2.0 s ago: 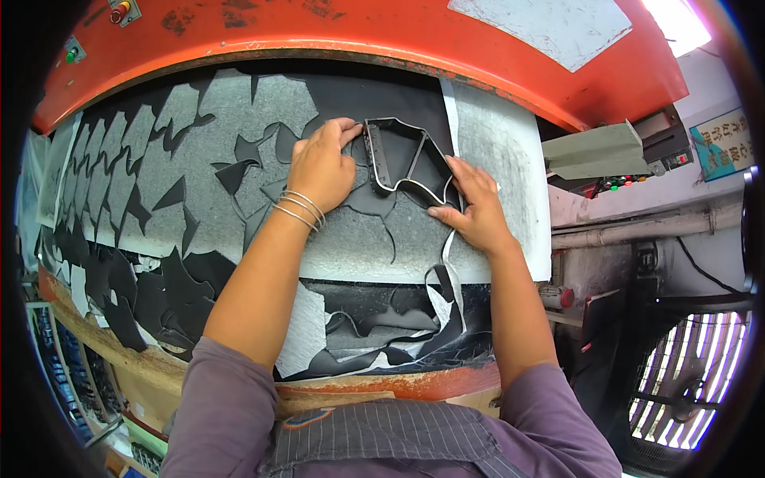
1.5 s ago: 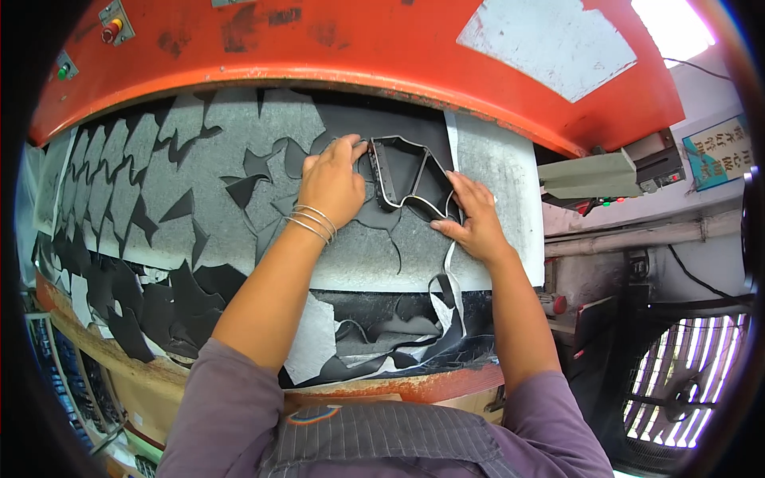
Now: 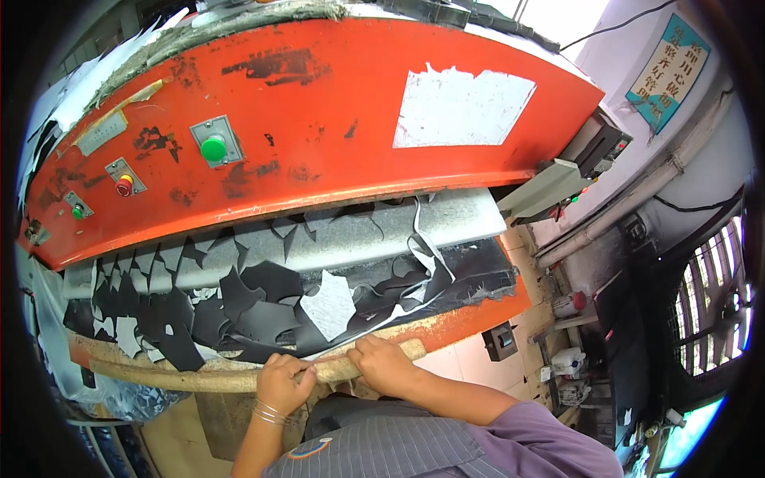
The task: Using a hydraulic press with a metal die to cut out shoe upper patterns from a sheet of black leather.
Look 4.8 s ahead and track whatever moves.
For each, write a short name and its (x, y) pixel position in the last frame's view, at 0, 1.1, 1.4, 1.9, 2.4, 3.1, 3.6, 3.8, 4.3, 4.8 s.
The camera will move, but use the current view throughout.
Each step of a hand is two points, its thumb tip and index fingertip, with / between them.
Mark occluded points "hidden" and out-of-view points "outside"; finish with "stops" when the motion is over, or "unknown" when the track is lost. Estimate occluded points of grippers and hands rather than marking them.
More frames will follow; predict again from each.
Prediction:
metal cutting die: hidden (388, 247) (340, 199) (339, 195) (336, 192) hidden hidden hidden (331, 202) (317, 233)
grey-backed cut leather piece: hidden (386, 298) (381, 328) stops
left hand: (310, 372)/(307, 370) (392, 311)/(386, 313) (348, 319)/(340, 286) (318, 229)/(302, 199) (317, 227)/(302, 197) (104, 220)/(91, 217) (267, 416)/(269, 411) (308, 425)/(306, 418) (303, 390)/(304, 391) (309, 288)/(287, 257)
right hand: (362, 376)/(357, 362) (410, 275)/(399, 246) (359, 224)/(355, 204) (367, 221)/(371, 183) (367, 220)/(368, 182) (224, 170)/(245, 145) (337, 426)/(336, 401) (365, 428)/(356, 409) (353, 270)/(350, 237) (334, 261)/(333, 230)

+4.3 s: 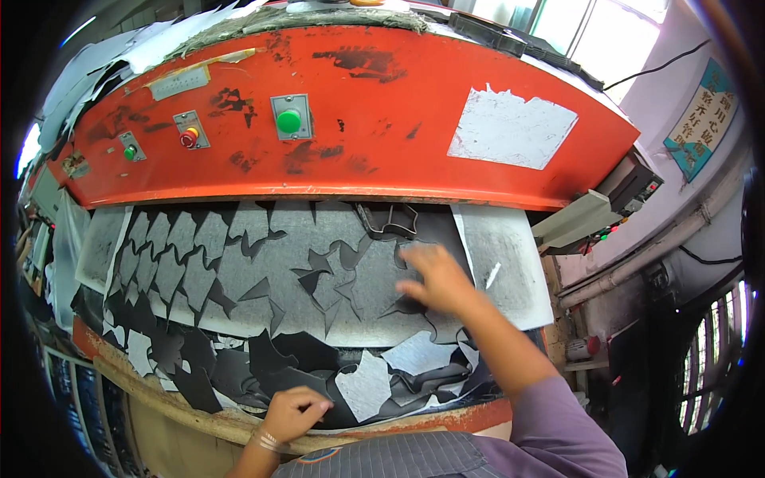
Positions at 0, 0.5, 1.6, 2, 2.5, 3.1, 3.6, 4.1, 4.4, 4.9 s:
metal cutting die: (387, 220) (369, 250) (435, 218) (439, 217) (438, 228) hidden hidden (440, 223) (448, 227) (464, 364)
left hand: (327, 407)/(327, 407) (352, 304)/(331, 269) (404, 261)/(397, 224) (413, 258)/(405, 221) (351, 232)/(336, 198) (145, 229)/(145, 217) (337, 409)/(332, 408) (337, 432)/(328, 436) (339, 416)/(339, 422) (453, 385)/(438, 361)
right hand: (399, 293)/(401, 259) (379, 280)/(383, 249) (443, 256)/(470, 223) (448, 255)/(468, 226) (451, 256)/(480, 230) (288, 242)/(306, 223) (381, 423)/(376, 400) (440, 253)/(453, 228) (452, 258)/(457, 234) (475, 401)/(465, 378)

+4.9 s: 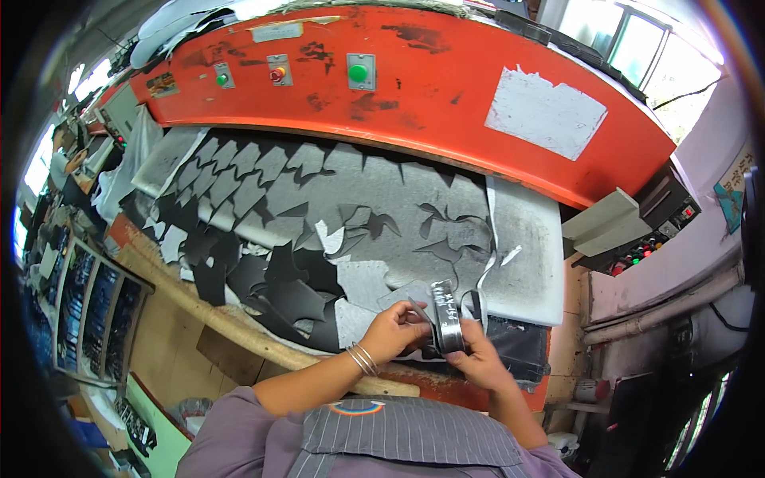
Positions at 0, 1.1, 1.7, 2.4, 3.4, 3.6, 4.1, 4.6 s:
metal cutting die: (446, 318) (474, 289) stops
stack of cut leather pieces: hidden (160, 256) (167, 220) (167, 211) (150, 211) (121, 205) (166, 206) (125, 192)
bunch of cut leather pieces: (365, 287) (359, 305) (365, 290) (284, 280) (267, 277) (289, 300) (231, 246) (235, 279)
left hand: (426, 328)/(421, 305) (290, 296)/(278, 281) (168, 222)/(168, 222) (169, 214)/(162, 207) (151, 213)/(148, 206) (126, 208)/(130, 202) (170, 207)/(162, 200) (130, 199)/(133, 186)
right hand: (443, 355)/(442, 331) (375, 303)/(383, 287) (372, 286)/(376, 280) (305, 276)/(308, 257) (282, 282)/(297, 269) (301, 298)/(325, 286) (243, 254)/(259, 239) (246, 275)/(261, 253)

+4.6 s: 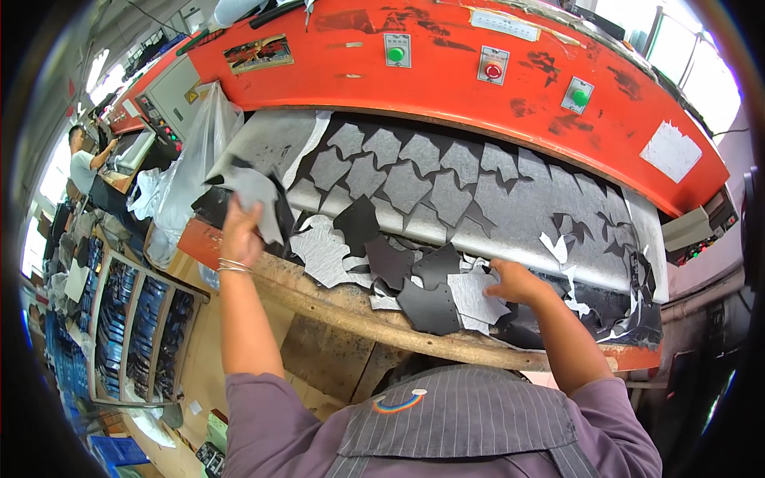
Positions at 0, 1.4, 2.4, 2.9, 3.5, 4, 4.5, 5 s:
stack of cut leather pieces: (255, 200) (282, 231) (324, 252) (337, 251) (352, 270) (449, 383) (474, 395) (455, 422)
bunch of cut leather pieces: (476, 299) (352, 226) (436, 262) (430, 295) (470, 292) (496, 270) hidden hidden
left hand: (262, 210)/(254, 190) (275, 236)/(261, 231) (324, 258)/(307, 234) (317, 260)/(297, 242) (351, 253)/(333, 248) (432, 366)/(408, 360) (437, 386)/(449, 356) (440, 408)/(433, 394)
right hand: (487, 292)/(490, 265) (355, 222)/(364, 201) (436, 268)/(428, 248) (434, 304)/(437, 271) (484, 290)/(474, 273) (511, 266)/(504, 256) (469, 353)/(445, 321) (445, 333)/(422, 319)

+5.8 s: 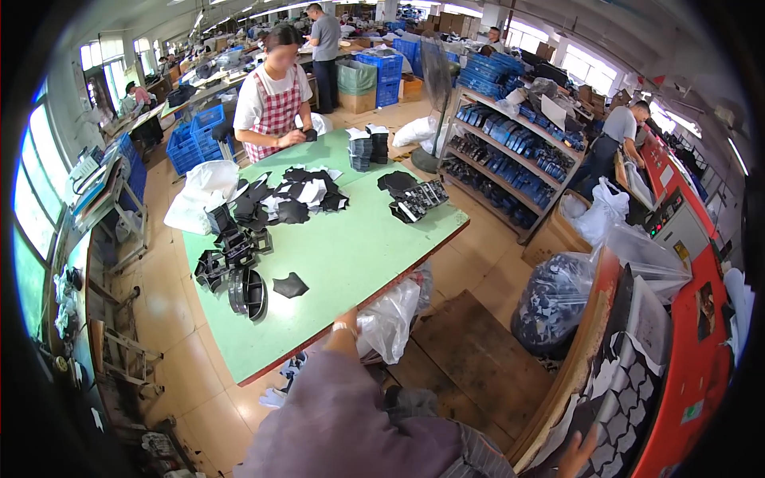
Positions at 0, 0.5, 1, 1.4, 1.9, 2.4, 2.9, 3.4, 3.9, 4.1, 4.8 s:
black leather sheet: (622, 406) (622, 406) (576, 458) (585, 433) (598, 429) (600, 429) (606, 442) (613, 450) stops
left hand: (360, 316)/(357, 314) (484, 320)/(481, 311) (550, 409)/(561, 410) (629, 363)/(628, 361) (648, 343)/(647, 330) (645, 331)/(646, 325) (631, 308)/(633, 303) (632, 313)/(639, 309) (589, 386)/(597, 395) (589, 375)/(588, 375) (585, 445)/(584, 443)
right hand: (581, 441)/(594, 434) outside outside outside outside outside outside outside outside outside (539, 458)/(537, 456)

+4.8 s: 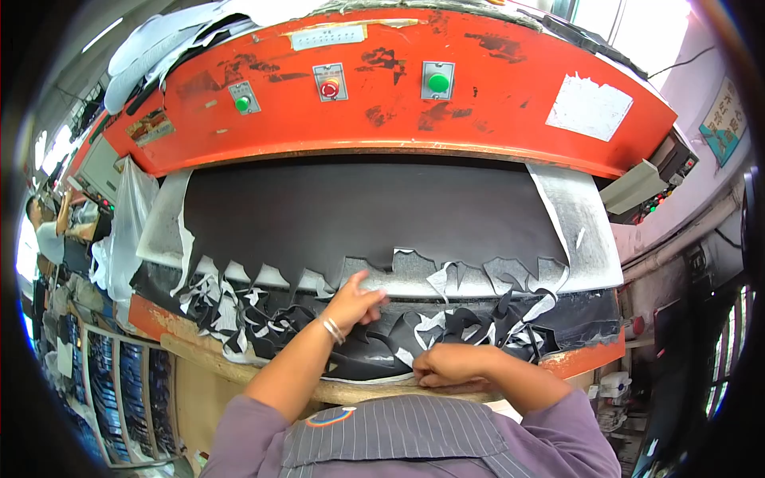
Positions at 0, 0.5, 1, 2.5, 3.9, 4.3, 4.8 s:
metal cutting die: (532, 342) (519, 349) (548, 352) (204, 234) (202, 229) stops
black leather sheet: (371, 227) (368, 231) (333, 242) (261, 223) (275, 228) stops
left hand: (381, 289)/(377, 285) (396, 328)/(405, 329) (279, 348)/(261, 325) (192, 215)/(191, 225) (203, 251)/(197, 226) stops
right hand: (427, 379)/(423, 373) (526, 345)/(538, 321) (569, 360)/(582, 328) (222, 229)/(237, 217) (220, 262)/(228, 233) (218, 260)/(227, 234) (217, 259)/(230, 225)

